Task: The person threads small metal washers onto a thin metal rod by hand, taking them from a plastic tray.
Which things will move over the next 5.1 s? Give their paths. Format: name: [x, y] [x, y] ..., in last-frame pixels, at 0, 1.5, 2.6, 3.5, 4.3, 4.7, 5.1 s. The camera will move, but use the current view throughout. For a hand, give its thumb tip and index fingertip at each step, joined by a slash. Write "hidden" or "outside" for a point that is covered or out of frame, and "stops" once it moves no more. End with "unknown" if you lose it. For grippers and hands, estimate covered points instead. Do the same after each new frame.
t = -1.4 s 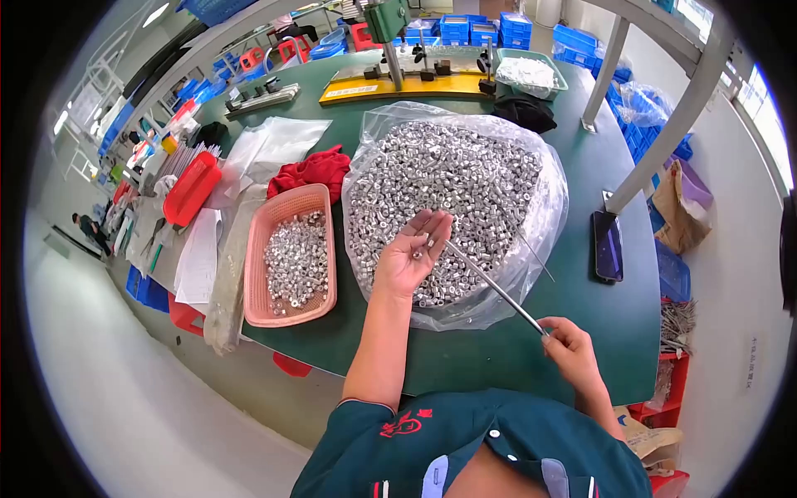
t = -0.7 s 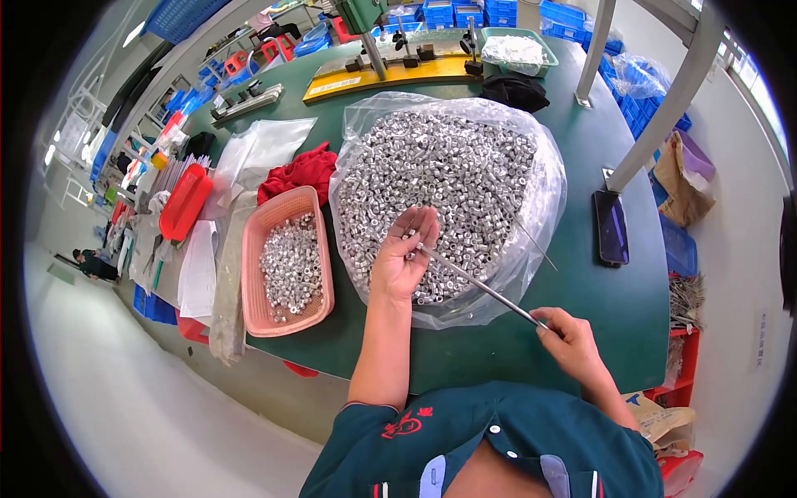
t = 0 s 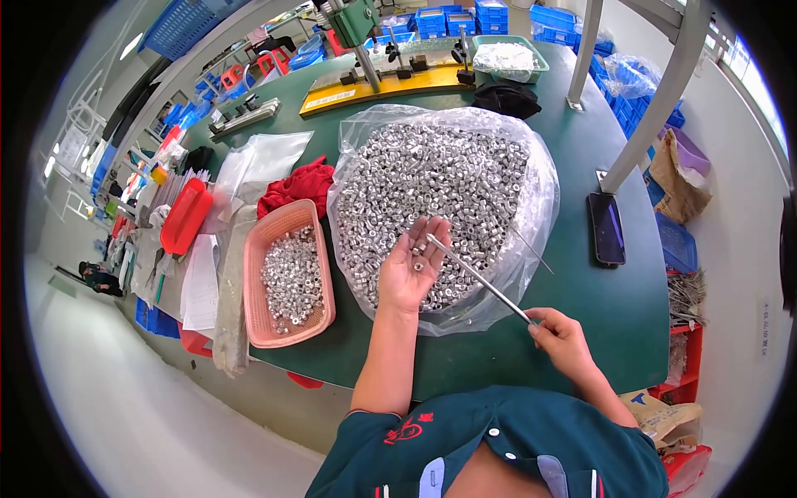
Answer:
handful of small metal washers: [418, 259] [414, 262] [436, 274] [424, 267] [418, 270] [430, 275] [424, 272]
left hand: [404, 232]/[424, 221] [408, 238]/[413, 222] [430, 242]/[439, 231] [419, 239]/[428, 219] [411, 238]/[419, 226] [407, 238]/[426, 240] [392, 232]/[435, 226]
right hand: [532, 328]/[527, 315] [536, 331]/[531, 317] [513, 330]/[510, 316] [531, 334]/[526, 321] [526, 334]/[522, 320] [521, 324]/[519, 309] [521, 325]/[517, 311]

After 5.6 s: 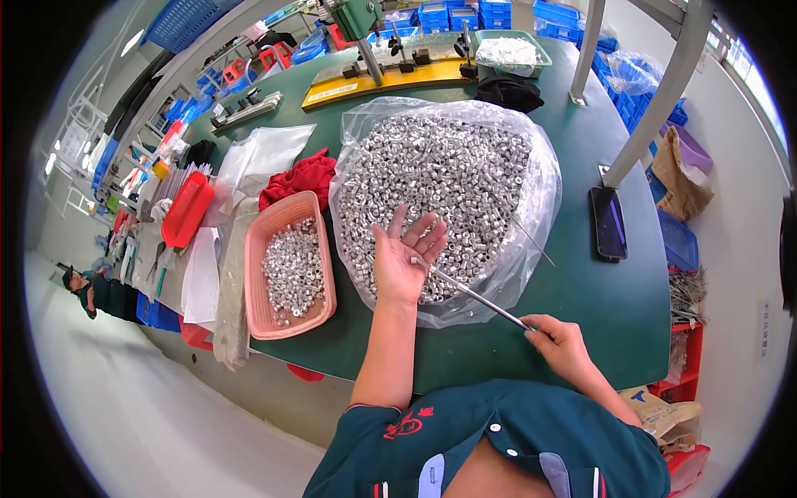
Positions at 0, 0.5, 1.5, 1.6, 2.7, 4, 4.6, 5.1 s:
thin metal rod: [473, 294] [487, 301] [493, 251] [495, 249] [488, 260] [491, 270] [485, 268] [473, 270]
handful of small metal washers: hidden hidden hidden hidden [417, 221] [427, 252] [430, 254] [413, 244]
left hand: [370, 225]/[405, 206] [422, 226]/[445, 219] [460, 201]/[446, 175] [462, 197]/[446, 175] [409, 193]/[424, 200] [422, 218]/[437, 231] [417, 215]/[434, 227] [407, 218]/[423, 224]
right hand: [530, 334]/[525, 320] [536, 330]/[531, 315] [530, 311]/[526, 299] [532, 310]/[527, 297] [531, 317]/[527, 305] [549, 310]/[546, 295] [543, 312]/[542, 297] [527, 318]/[521, 306]

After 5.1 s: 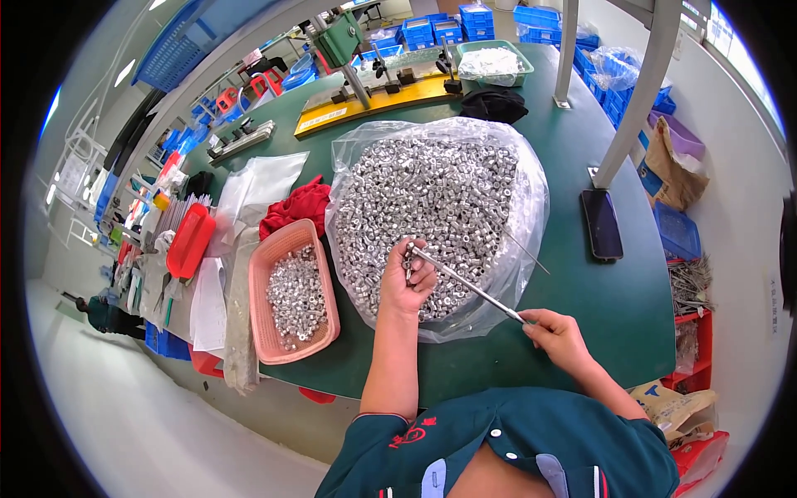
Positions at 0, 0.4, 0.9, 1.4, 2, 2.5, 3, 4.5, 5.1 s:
thin metal rod: [470, 285] [472, 285] [475, 286] [474, 283] [481, 283] [479, 273] [485, 286] stops
handful of small metal washers: [410, 264] [413, 265] [415, 271] [411, 267] [415, 270] [426, 269] [420, 273] [428, 285] [413, 275]
left hand: [401, 239]/[417, 244] [406, 239]/[423, 242] [412, 241]/[424, 241] [406, 240]/[420, 241] [412, 242]/[424, 246] [419, 240]/[444, 245] [419, 244]/[428, 247] [444, 256]/[446, 262] [418, 248]/[429, 247]
right hand: [526, 327]/[520, 316] [525, 329]/[518, 318] [528, 327]/[523, 315] [528, 327]/[522, 314] [538, 324]/[535, 309] [532, 317]/[527, 304] [545, 325]/[541, 311] [546, 319]/[541, 306] [540, 325]/[535, 313]

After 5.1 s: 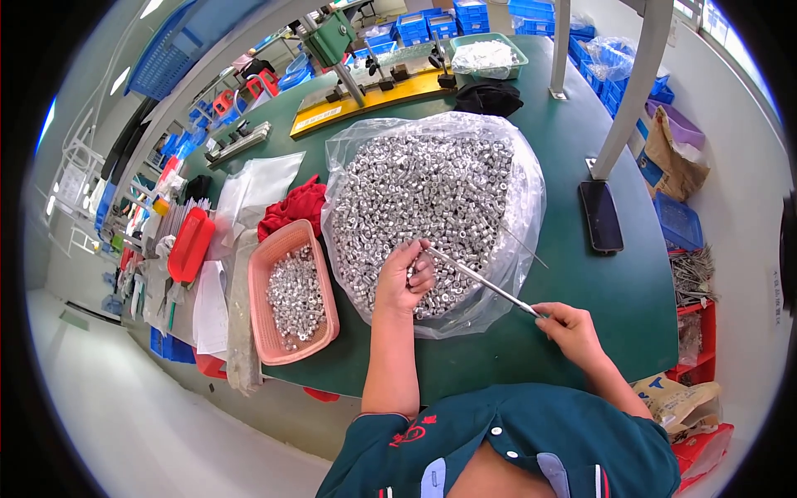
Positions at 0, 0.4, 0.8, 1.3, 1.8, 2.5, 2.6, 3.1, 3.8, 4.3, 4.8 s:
handful of small metal washers: [411, 271] [413, 274] [413, 279] [418, 269] [413, 264] [414, 274] [417, 274] [431, 277] [421, 273] [414, 269] [412, 265]
left hand: [416, 245]/[426, 243] [421, 247]/[430, 250] [427, 252]/[432, 259] [418, 244]/[432, 248] [405, 238]/[423, 242] [422, 247]/[437, 249] [426, 247]/[439, 249] [437, 247]/[453, 252] [423, 241]/[433, 257] [410, 238]/[437, 248] [402, 235]/[421, 239]

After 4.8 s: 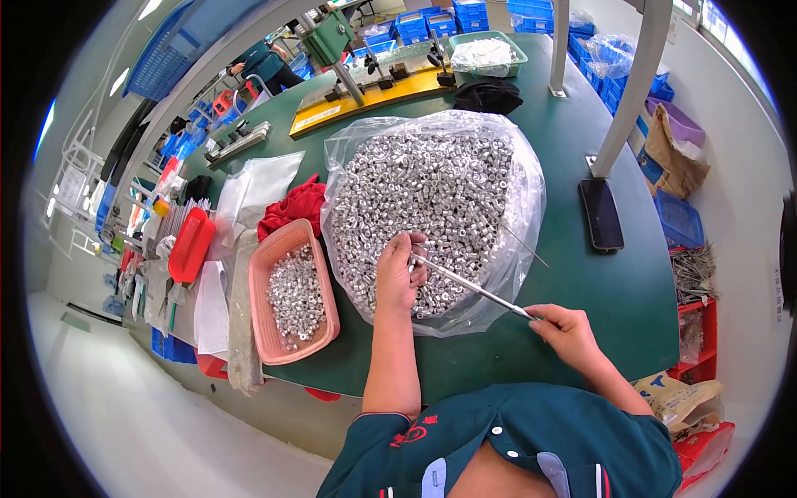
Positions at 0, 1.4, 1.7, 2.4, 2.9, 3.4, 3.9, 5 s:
thin metal rod: [474, 288] [483, 278] [475, 288] [470, 276] [474, 277] [478, 278] hidden [473, 271]
handful of small metal washers: [412, 264] [413, 271] [409, 274] [432, 275] [396, 253] [414, 262] [413, 269] [423, 270]
left hand: [402, 234]/[421, 238] [415, 240]/[428, 249] [405, 246]/[421, 252] [430, 246]/[454, 253] [383, 231]/[397, 229] [403, 242]/[418, 238] [402, 244]/[423, 243] [414, 244]/[430, 245]
right hand: [534, 324]/[529, 310] [548, 310]/[543, 297] [537, 319]/[529, 310] [524, 320]/[513, 316] unknown

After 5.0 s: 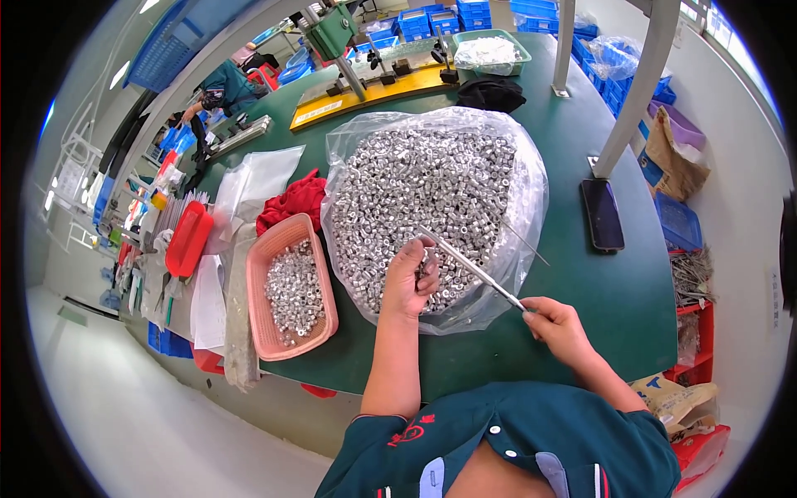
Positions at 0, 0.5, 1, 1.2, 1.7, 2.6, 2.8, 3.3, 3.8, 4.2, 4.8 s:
thin metal rod: [473, 269] [484, 288] [476, 290] [471, 286] [485, 287] [477, 281] [474, 286] [481, 287] [478, 292] [478, 283] [477, 273]
handful of small metal washers: [422, 268] [415, 270] [415, 272] [410, 270] [405, 273] [401, 268] [401, 269] [407, 271] [405, 277] [415, 271] [419, 269]
left hand: [414, 241]/[430, 242] [407, 240]/[422, 247] [412, 240]/[424, 250] [402, 240]/[415, 248] [419, 249]/[412, 253] [403, 249]/[405, 240] [404, 252]/[410, 241] [408, 257]/[416, 244] [412, 260]/[421, 250] [413, 246]/[426, 249] [405, 240]/[435, 241]
right hand: [526, 316]/[520, 307] [542, 320]/[538, 307] [535, 323]/[529, 310] [528, 326]/[522, 314] [543, 315]/[538, 301] [535, 324]/[529, 312] [534, 324]/[528, 313] [542, 319]/[538, 304] [542, 324]/[536, 313] [537, 322]/[531, 310] [533, 316]/[529, 304]

